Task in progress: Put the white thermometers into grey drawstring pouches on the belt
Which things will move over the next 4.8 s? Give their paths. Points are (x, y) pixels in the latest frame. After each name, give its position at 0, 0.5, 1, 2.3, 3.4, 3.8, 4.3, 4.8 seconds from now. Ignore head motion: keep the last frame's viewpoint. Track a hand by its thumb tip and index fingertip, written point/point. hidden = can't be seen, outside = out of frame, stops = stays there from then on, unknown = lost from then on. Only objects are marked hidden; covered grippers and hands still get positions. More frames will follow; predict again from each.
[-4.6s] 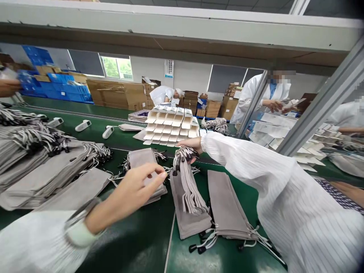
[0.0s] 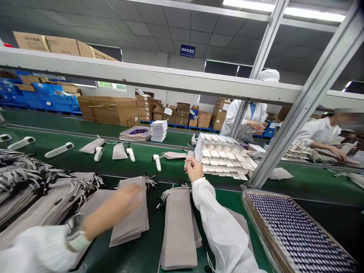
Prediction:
white thermometer: (157, 162) (157, 162) (161, 155) (188, 150) hidden hidden hidden hidden
white thermometer: (131, 154) (131, 154) (131, 154) (131, 154) (131, 154) (131, 154) (179, 151) (185, 131)
grey drawstring pouch: hidden hidden (152, 169) (173, 165) (158, 162) (189, 150) (200, 149) (200, 149)
grey drawstring pouch: hidden hidden hidden hidden hidden (170, 203) (171, 194) (169, 194)
right hand: (189, 162)/(185, 161) (169, 164)/(170, 160) (164, 158)/(166, 155) (195, 146)/(200, 143) (167, 168)/(165, 165) (205, 164)/(211, 156) (185, 163)/(186, 160) (193, 144)/(207, 137)

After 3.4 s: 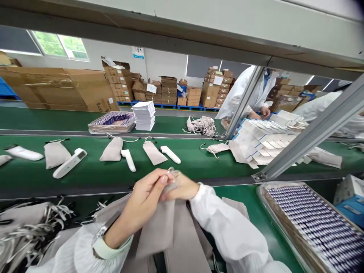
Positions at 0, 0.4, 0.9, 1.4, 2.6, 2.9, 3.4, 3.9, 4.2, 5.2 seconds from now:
white thermometer: (171, 154) (171, 154) (180, 151) (206, 134) hidden hidden hidden hidden hidden hidden
white thermometer: (129, 159) (129, 159) (129, 159) (129, 159) (129, 159) (129, 159) (129, 159) (185, 150) (172, 154) hidden
grey drawstring pouch: (158, 220) (207, 160) (229, 159) stops
grey drawstring pouch: hidden (179, 231) (179, 224) (178, 228) (151, 202) (148, 204) (202, 155) (217, 160) stops
grey drawstring pouch: hidden hidden hidden hidden hidden hidden (186, 221) (187, 220) (186, 218) (148, 215)
left hand: (164, 175)/(170, 177) (173, 204)/(174, 198) (161, 201)/(168, 202) (161, 205)/(169, 205) (158, 177)/(155, 182) (149, 175)/(156, 188) (173, 195)/(176, 198) (175, 189)/(173, 199) (178, 188)/(172, 195) (175, 199)/(177, 211)
right hand: (170, 191)/(165, 180) (211, 158)/(217, 148) (185, 159)/(185, 155) (201, 141)/(218, 127) (177, 154)/(176, 161) (170, 183)/(162, 170) (206, 153)/(211, 144) (192, 151)/(197, 142) (188, 147)/(195, 130) unknown

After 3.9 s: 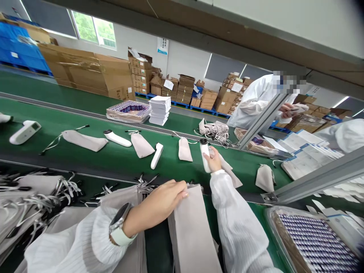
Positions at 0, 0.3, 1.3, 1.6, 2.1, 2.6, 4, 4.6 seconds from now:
white thermometer: (157, 155) (157, 155) (157, 155) (157, 155) (188, 160) (206, 154) hidden hidden
grey drawstring pouch: (193, 229) (194, 227) (161, 219) (212, 171) (262, 178) stops
grey drawstring pouch: hidden hidden hidden hidden (169, 230) hidden hidden (205, 173)
left hand: (184, 192)/(180, 202) (188, 191)/(180, 197) (187, 205)/(186, 219) (198, 263)/(201, 232) (170, 206)/(178, 203) unknown
right hand: (203, 154)/(209, 146) (205, 151)/(213, 134) unknown

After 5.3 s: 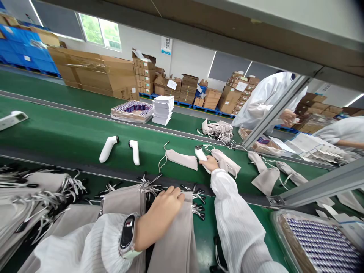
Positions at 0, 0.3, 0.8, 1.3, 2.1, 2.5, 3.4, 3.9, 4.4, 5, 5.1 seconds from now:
white thermometer: (201, 155) (210, 155) (198, 166) (186, 177) hidden hidden hidden hidden hidden hidden hidden
white thermometer: (135, 152) (135, 152) (135, 152) (135, 152) (135, 152) (135, 152) (210, 152) hidden hidden hidden hidden
grey drawstring pouch: (173, 234) (173, 238) (155, 227) (186, 210) (172, 204) (196, 160) (240, 176) stops
grey drawstring pouch: hidden hidden hidden hidden hidden (171, 239) (176, 236) (167, 222) (177, 205) (217, 158) (254, 178)
left hand: (167, 210)/(178, 209) (178, 206)/(173, 213) (177, 175)/(175, 177) (175, 179)/(173, 194) (173, 182)/(169, 202) (174, 220)/(178, 213) (183, 202)/(177, 206) (181, 180)/(176, 183) (170, 177)/(169, 193) (179, 204)/(179, 205) (177, 204)/(178, 207)
right hand: (199, 161)/(202, 158) (209, 143)/(213, 136) (184, 157)/(176, 172) (200, 152)/(194, 160) (171, 212)/(162, 191) (195, 161)/(199, 152) (208, 149)/(216, 133) (185, 162)/(178, 179) (192, 164)/(187, 160) (214, 157)/(222, 148) (201, 159)/(208, 150)

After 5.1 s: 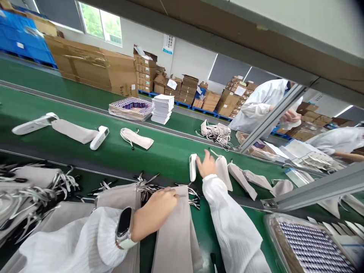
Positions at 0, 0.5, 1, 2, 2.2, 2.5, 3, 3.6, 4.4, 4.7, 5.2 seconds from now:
white thermometer: (193, 167) (198, 159) (199, 165) (178, 175) hidden hidden hidden hidden hidden hidden hidden
white thermometer: (100, 137) (100, 137) (100, 137) (100, 137) (100, 137) (100, 137) (100, 137) (100, 137) (193, 149) (180, 169) hidden
grey drawstring pouch: (173, 231) (175, 233) (176, 235) (171, 211) (166, 224) (181, 218) (205, 170) (247, 183) stops
grey drawstring pouch: hidden hidden hidden hidden hidden hidden (177, 242) (165, 239) (167, 230) (162, 222) (157, 213)
left hand: (173, 204)/(174, 206) (169, 207)/(172, 204) (181, 210)/(178, 213) (172, 177)/(169, 180) (171, 176)/(167, 180) (170, 197)/(161, 217) (182, 213)/(185, 211) (162, 207)/(167, 206) (178, 181)/(173, 191) (173, 170)/(172, 175) (168, 164)/(164, 169)
right hand: (199, 159)/(206, 151) (197, 154)/(198, 148) (198, 153)/(205, 145) (182, 168)/(175, 170) (182, 170)/(179, 183) (204, 155)/(193, 157) (210, 155)/(217, 148) (170, 155)/(174, 150) (194, 147)/(208, 126) (193, 147)/(177, 157) (173, 155)/(162, 156)

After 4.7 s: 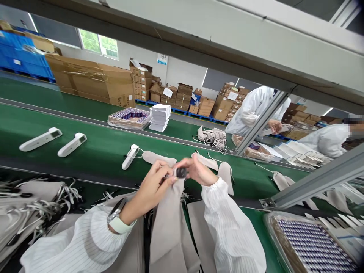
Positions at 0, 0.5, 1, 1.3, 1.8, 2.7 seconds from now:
white thermometer: (130, 156) (130, 156) (130, 156) (130, 156) (130, 156) (172, 155)
grey drawstring pouch: (167, 224) (162, 216) (162, 213) (171, 193) (206, 175) (219, 172)
left hand: (174, 176)/(173, 180) (169, 171)/(166, 175) (164, 175)/(165, 175) (171, 177)/(174, 170) (165, 213)/(169, 208) unknown
right hand: (191, 153)/(177, 163) (174, 161)/(163, 163) unknown

